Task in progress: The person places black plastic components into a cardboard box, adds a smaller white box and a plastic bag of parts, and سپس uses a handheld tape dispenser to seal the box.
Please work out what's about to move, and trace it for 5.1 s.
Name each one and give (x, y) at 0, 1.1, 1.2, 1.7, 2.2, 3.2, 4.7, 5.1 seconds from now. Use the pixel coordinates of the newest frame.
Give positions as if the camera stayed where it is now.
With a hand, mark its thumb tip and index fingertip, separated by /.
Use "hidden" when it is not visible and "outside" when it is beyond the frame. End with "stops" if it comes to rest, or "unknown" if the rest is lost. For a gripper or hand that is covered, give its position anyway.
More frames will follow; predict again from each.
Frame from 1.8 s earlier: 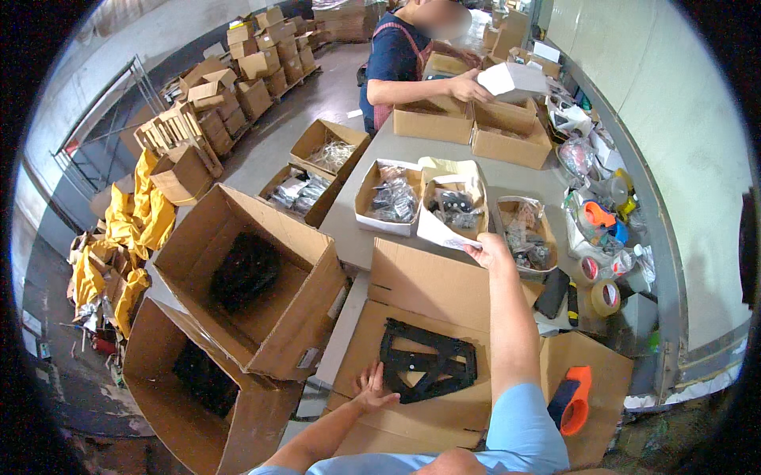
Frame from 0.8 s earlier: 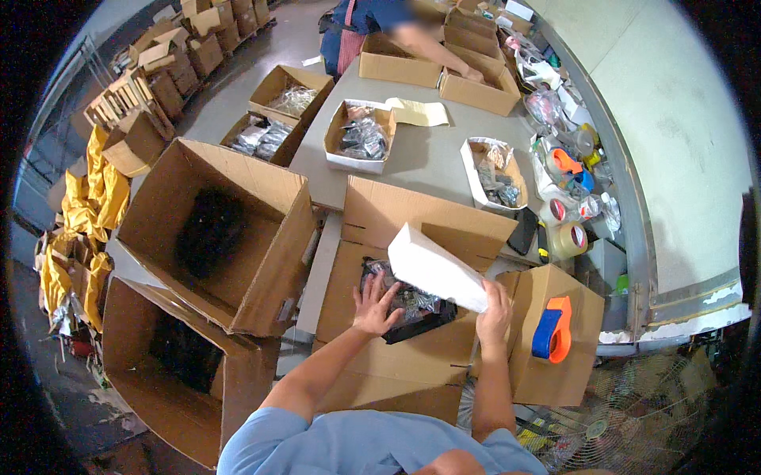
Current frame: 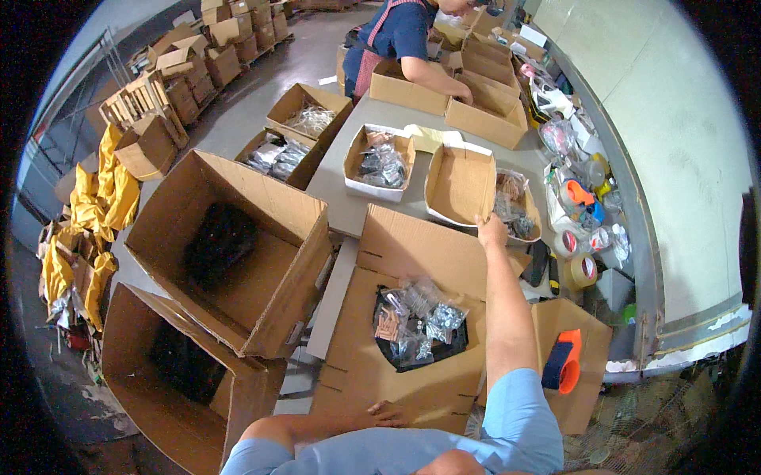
fold-up cardboard box: (407, 344) (407, 344) (407, 344) (407, 344) (407, 344) (407, 344) (419, 330) (420, 339)
black plastic frames: (221, 243) (228, 240) (232, 238) (230, 240) (229, 245) (237, 229) (428, 329) hidden
left hand: (386, 433)/(408, 422) (232, 259)/(229, 253) (232, 260)/(229, 252) (233, 248)/(232, 244) (258, 251)/(257, 247) (240, 266)/(240, 250) (394, 357)/(390, 350) (399, 355)/(408, 338)
right hand: (480, 214)/(489, 217) (417, 265)/(396, 251) (412, 272)/(373, 263) (271, 297)/(263, 281) (342, 286)/(274, 293) (382, 396)/(383, 373) (457, 253)/(477, 232) (416, 367)/(436, 345)

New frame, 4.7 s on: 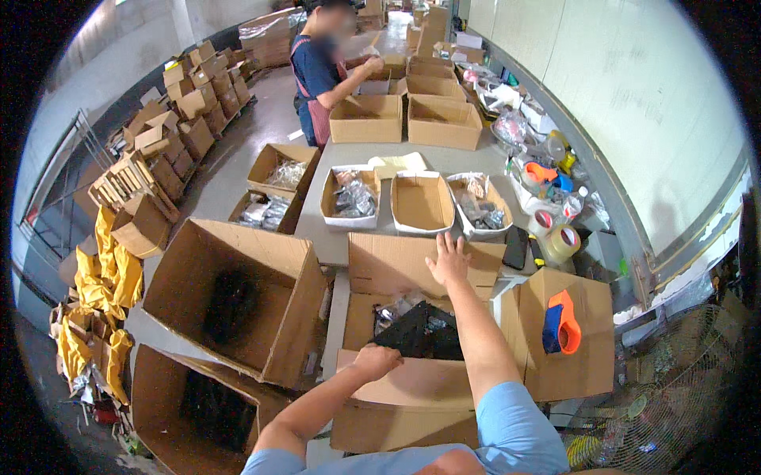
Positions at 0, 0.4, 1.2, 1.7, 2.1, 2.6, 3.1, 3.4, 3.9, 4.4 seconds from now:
fold-up cardboard box: (416, 338) (420, 346) (422, 349) (420, 348) (420, 345) (423, 346) (417, 345) (416, 348) (407, 366) (398, 366)
orange and blue tape dispenser: (560, 323) (560, 323) (557, 320) (535, 304) (419, 317) (410, 414) (440, 335) stops
left hand: (397, 366)/(393, 362) (403, 364)/(406, 346) (407, 365)/(410, 347) (409, 364)/(412, 347) (411, 362)/(414, 346) (412, 365)/(415, 346) (438, 394)/(439, 366) (430, 391)/(434, 370) (409, 408)/(421, 388) (385, 415)/(369, 393)
right hand: (427, 259)/(440, 236) (421, 371)/(435, 348) (557, 329)/(562, 316) (524, 332)/(538, 306) (427, 316)/(434, 301) (425, 410)/(425, 407) (415, 373)/(434, 350) (405, 320)/(428, 301) (407, 324)/(432, 315) (383, 306)/(382, 296)

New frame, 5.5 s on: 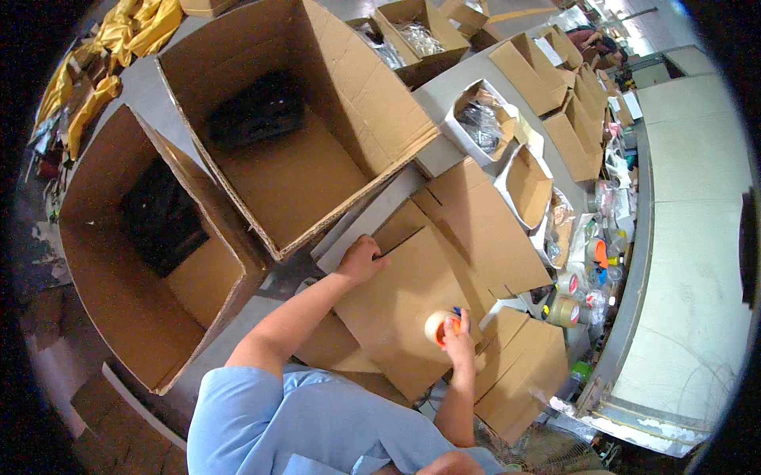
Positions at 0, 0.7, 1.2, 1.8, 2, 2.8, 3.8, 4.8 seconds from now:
fold-up cardboard box: (404, 306) (406, 306) (406, 311) (407, 309) (402, 309) (388, 314) (372, 312) (351, 297)
orange and blue tape dispenser: (446, 328) (423, 277) (395, 279) (408, 299) (408, 297) (445, 346) (445, 346) (451, 356)
left hand: (382, 262)/(374, 256) (389, 258)/(383, 254) (387, 247)/(390, 251) (375, 247)/(365, 247) (377, 252)/(370, 245) (319, 283)/(305, 287) (439, 304)/(434, 289) (404, 316)/(402, 314)
right hand: (450, 319)/(466, 309) (416, 300)/(441, 295) (401, 300)/(417, 280) (411, 313)/(417, 291) (410, 312)/(416, 289) (412, 390)/(432, 389) (399, 355)/(396, 360) (446, 356)/(445, 354)

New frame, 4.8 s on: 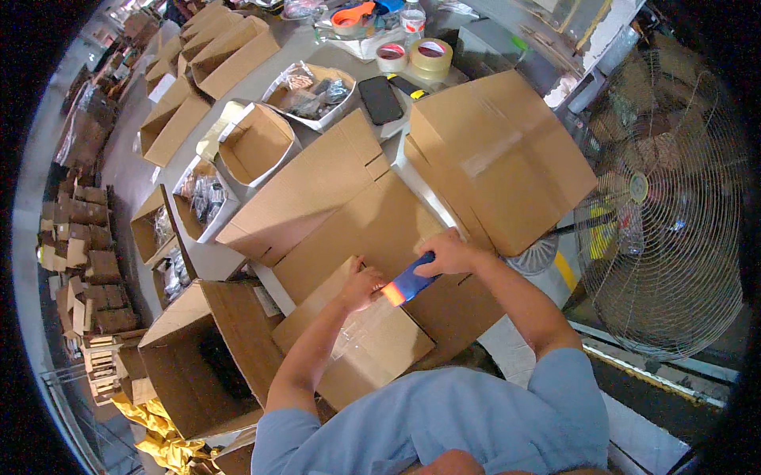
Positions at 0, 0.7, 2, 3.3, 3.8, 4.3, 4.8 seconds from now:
fold-up cardboard box: (354, 338) (352, 333) (424, 190) (492, 127) stops
orange and blue tape dispenser: (410, 280) (404, 284) hidden (421, 231) stops
left hand: (384, 290)/(383, 290) (402, 315)/(399, 302) (269, 397)/(257, 348) (313, 433)/(308, 436) (303, 433)/(294, 436) (318, 438)/(311, 437) (299, 438)/(298, 439)
right hand: (416, 277)/(425, 266) (399, 286)/(417, 271) (541, 226)/(532, 213) (334, 314)/(325, 299) (333, 325)/(317, 312) (335, 336)/(320, 325) (341, 349)/(325, 337)

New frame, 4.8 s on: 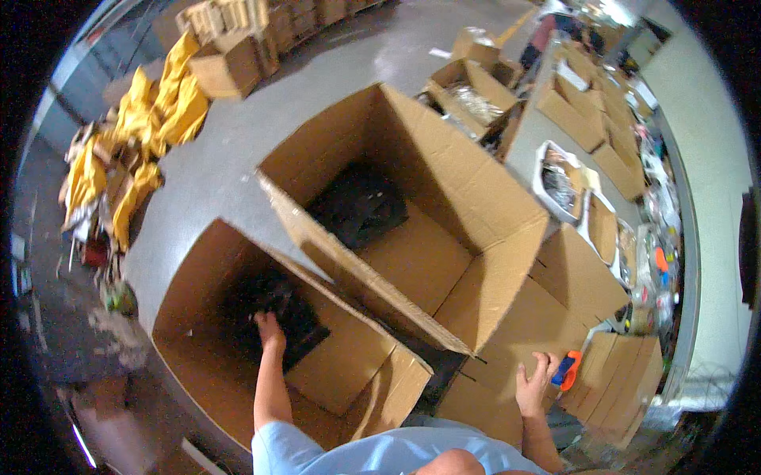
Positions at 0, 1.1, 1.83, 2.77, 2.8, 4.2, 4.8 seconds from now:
white cardboard tray: (633, 261) (633, 261) (633, 261) (633, 261) (633, 261) (622, 259) (590, 315)
clear bags of small parts: (632, 264) (632, 264) (632, 264) (632, 264) (632, 264) (624, 261) (584, 318)
orange and blue tape dispenser: (566, 370) (566, 370) (566, 370) (592, 376) (599, 381) (650, 400) (650, 400)
black plastic frames: (266, 308) (528, 409) (550, 383) (533, 321) (530, 322) (527, 333) (539, 332)
left hand: (275, 314)/(269, 310) (533, 428)/(522, 426) (532, 399)/(532, 404) (528, 353)/(539, 347) (525, 353)/(536, 347) (531, 368)/(544, 359) (539, 363)/(544, 325)
right hand: (523, 370)/(537, 356) (578, 441)/(577, 439) (520, 450)/(522, 449) (576, 390)/(581, 378) (583, 397)/(588, 385) (624, 289)/(622, 288) (582, 359)/(586, 347)

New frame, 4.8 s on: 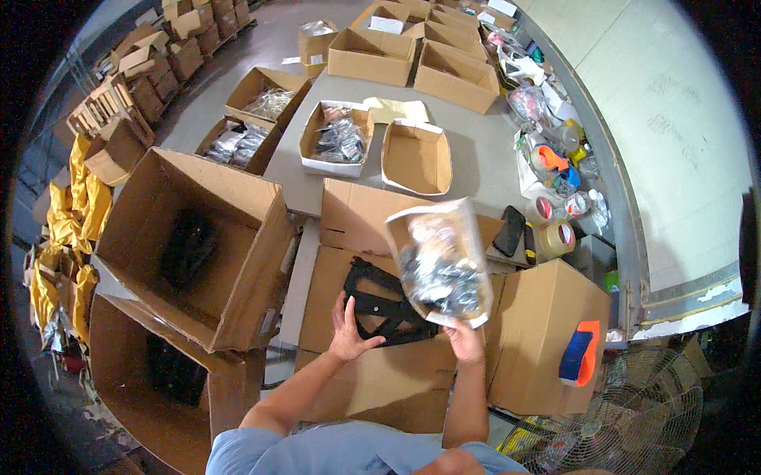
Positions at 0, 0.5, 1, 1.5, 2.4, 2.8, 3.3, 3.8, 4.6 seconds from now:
white cardboard tray: (440, 264) (454, 265) (490, 180) (482, 174) (475, 178) stops
clear bags of small parts: (440, 268) (390, 303) (390, 303) (390, 303) (390, 303) (390, 303) (390, 303) hidden hidden
black plastic frames: (188, 248) (188, 248) (188, 248) (188, 248) (188, 248) (188, 248) (190, 247) (187, 246) (210, 323)
left hand: (384, 341)/(357, 298) (391, 348)/(388, 310) (395, 358)/(417, 347) (392, 364)/(410, 349) (395, 365)/(411, 347) (270, 263)/(271, 242) (219, 257)/(214, 251) (208, 253)/(208, 244) (189, 346)/(187, 316)
right hand: (455, 319)/(463, 301) (464, 311)/(490, 299) (500, 214)/(509, 212) (481, 196)/(479, 190) (437, 265)/(440, 259) (398, 309)/(405, 289) (382, 311)/(394, 288) (381, 313)/(395, 290) (345, 344)/(353, 300)

